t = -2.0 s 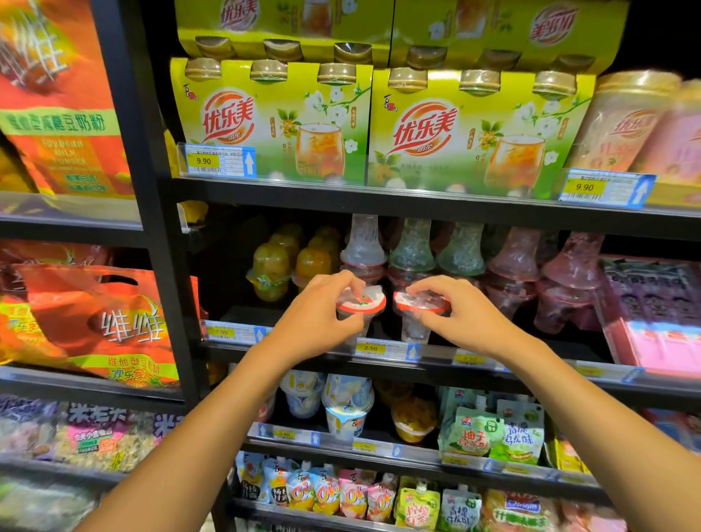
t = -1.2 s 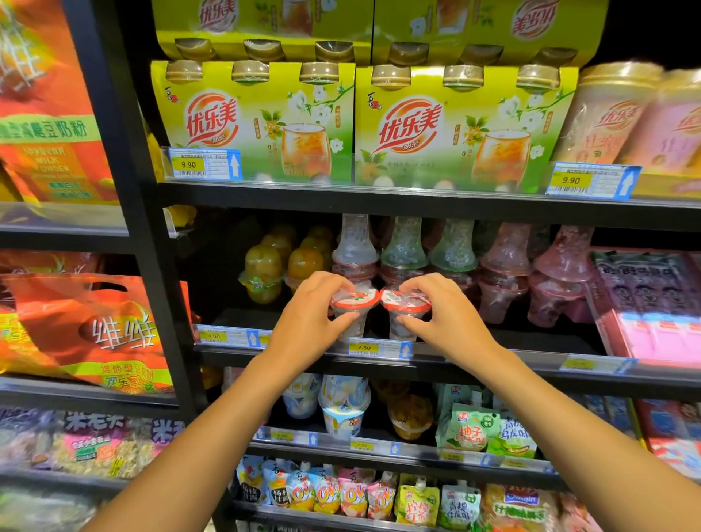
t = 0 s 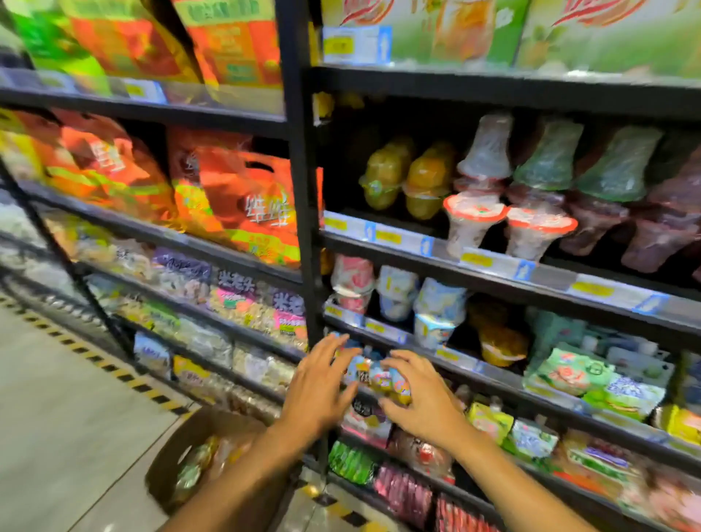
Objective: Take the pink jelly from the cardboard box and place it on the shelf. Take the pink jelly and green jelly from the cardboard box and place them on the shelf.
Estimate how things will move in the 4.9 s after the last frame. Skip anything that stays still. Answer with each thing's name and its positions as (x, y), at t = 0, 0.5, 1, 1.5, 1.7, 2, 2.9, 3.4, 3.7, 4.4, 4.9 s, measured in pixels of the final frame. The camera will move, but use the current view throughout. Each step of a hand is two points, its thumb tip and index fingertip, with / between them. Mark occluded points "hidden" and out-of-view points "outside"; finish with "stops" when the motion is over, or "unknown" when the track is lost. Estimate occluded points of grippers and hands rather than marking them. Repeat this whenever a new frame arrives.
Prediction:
green jelly cup: hidden (190, 472) (190, 472) (190, 472) (190, 472) (190, 472) (178, 447) (177, 448) (173, 458) (113, 415) (112, 375)
pink jelly cup with red lid: hidden hidden (221, 469) (221, 469) (221, 469) (221, 469) (218, 468) (217, 474) (217, 478) (177, 403) (176, 384)
left hand: (357, 383)/(358, 353) (172, 521)/(176, 489) (115, 491)/(116, 462) (154, 466)/(155, 445) (170, 471)/(173, 447) (189, 475)/(194, 455) (182, 457)/(182, 435) (181, 456)/(181, 435) (177, 468)/(177, 447) (113, 428)/(124, 403) (103, 394)/(146, 361)
right hand: (382, 399)/(381, 363) (227, 498)/(239, 470) (151, 467)/(166, 450) (190, 442)/(199, 427) (206, 452)/(211, 436) (220, 459)/(224, 448) (221, 470)/(221, 457) (222, 485)/(219, 470) (221, 483)/(220, 470) (168, 414)/(178, 397) (158, 400)/(187, 370)

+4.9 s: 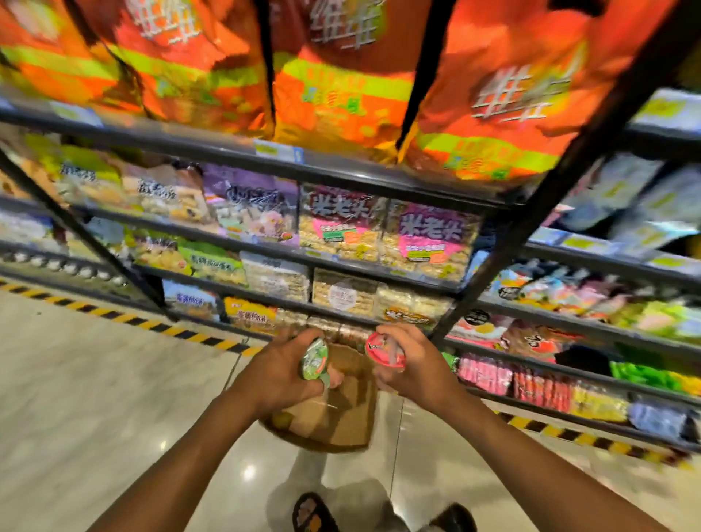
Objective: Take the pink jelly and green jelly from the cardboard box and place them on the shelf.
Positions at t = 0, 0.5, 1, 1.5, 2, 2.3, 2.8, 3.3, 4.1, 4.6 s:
green jelly cup: (317, 361) (533, 402) outside outside outside outside outside outside outside outside
pink jelly cup with red lid: (384, 351) (612, 419) outside outside outside outside outside outside outside outside
left hand: (332, 388)/(330, 333) (555, 437)/(552, 372) outside outside outside outside outside outside outside outside
right hand: (378, 374)/(382, 332) (598, 439)/(610, 393) outside outside outside outside outside outside outside outside

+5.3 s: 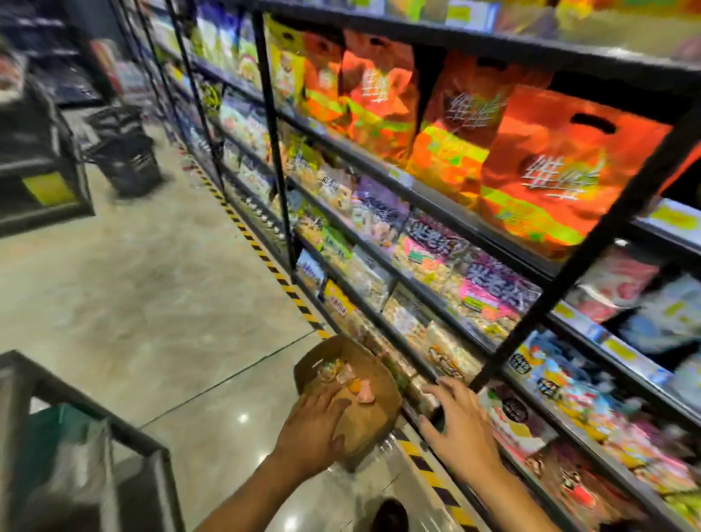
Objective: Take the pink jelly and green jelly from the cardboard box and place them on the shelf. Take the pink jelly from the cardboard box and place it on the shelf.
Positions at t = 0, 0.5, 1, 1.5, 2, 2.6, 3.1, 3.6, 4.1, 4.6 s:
clear jelly cup with red-rimmed lid: (345, 373) (345, 373) (345, 373) (345, 373) (351, 374) (338, 367) (331, 366) (335, 360) (330, 311) (331, 248)
pink jelly cup with red lid: (365, 392) (365, 392) (365, 392) (365, 392) (365, 392) (363, 391) (363, 406) (362, 417) (372, 361) (382, 288)
left hand: (345, 449)/(350, 407) (326, 376)/(328, 354) (329, 380)/(334, 363) (342, 393)/(343, 375) (348, 376)/(351, 368) (335, 374)/(341, 360) (329, 372)/(332, 358) (335, 368)/(335, 350) (329, 321)/(329, 304) (328, 260)/(336, 240)
right hand: (418, 416)/(420, 387) (372, 358)/(371, 343) (360, 364)/(362, 356) (363, 385)/(367, 376) (367, 394)/(373, 382) (359, 390)/(364, 379) (361, 397)/(365, 393) (363, 408)/(365, 400) (372, 349)/(375, 338) (381, 277)/(382, 282)

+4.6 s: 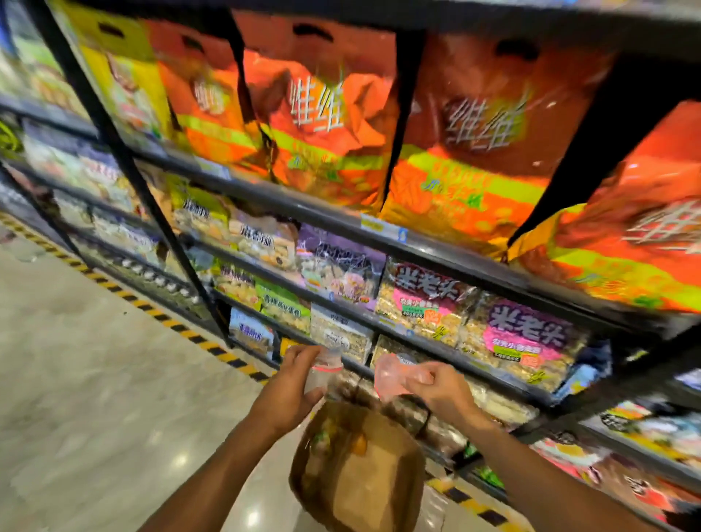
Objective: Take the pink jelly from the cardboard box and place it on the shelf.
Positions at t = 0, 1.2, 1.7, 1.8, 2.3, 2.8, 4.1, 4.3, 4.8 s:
clear jelly cup with red-rimmed lid: (323, 371) outside hidden hidden hidden hidden hidden hidden hidden
pink jelly cup with red lid: (396, 376) outside hidden hidden hidden outside outside outside outside
left hand: (325, 389)/(322, 350) outside unknown
right hand: (405, 380)/(411, 387) outside unknown

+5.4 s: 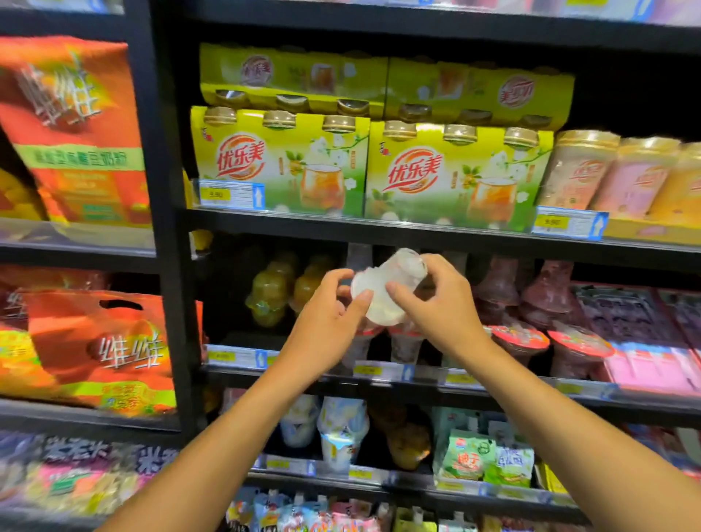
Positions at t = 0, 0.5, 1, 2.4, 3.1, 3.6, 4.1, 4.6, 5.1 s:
clear jelly cup with red-rimmed lid: (388, 286) (357, 283) (362, 284) (361, 285) (363, 291) (361, 281) stops
left hand: (366, 291)/(360, 280) (338, 296)/(336, 282) (343, 309)/(342, 283) (354, 342)/(339, 285) (359, 338)/(350, 286) (358, 328)/(344, 281) (362, 343)/(348, 294) (358, 344)/(337, 292) (338, 364)/(304, 300)
right hand: (393, 285)/(404, 282) (347, 273)/(380, 291) (352, 291)/(381, 299) (353, 295)/(378, 292) (349, 302)/(369, 280) (348, 285)/(389, 294) (345, 289)/(388, 300) (354, 298)/(390, 303) (379, 341)/(403, 302)

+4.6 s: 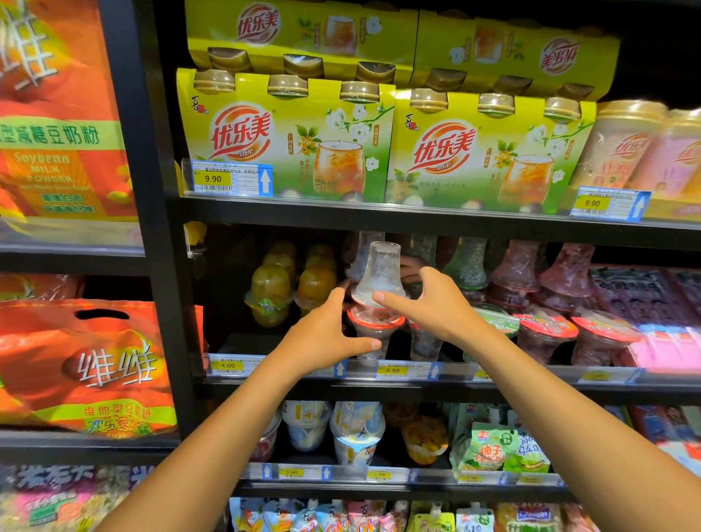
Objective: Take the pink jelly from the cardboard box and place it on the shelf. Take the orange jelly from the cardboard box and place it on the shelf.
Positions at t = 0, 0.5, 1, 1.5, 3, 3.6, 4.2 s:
left hand: (382, 344)/(351, 286) (365, 368)/(320, 299) outside/(325, 453) outside outside outside outside
right hand: (376, 294)/(413, 297) (411, 341)/(427, 296) (451, 478)/(452, 430) outside outside outside outside

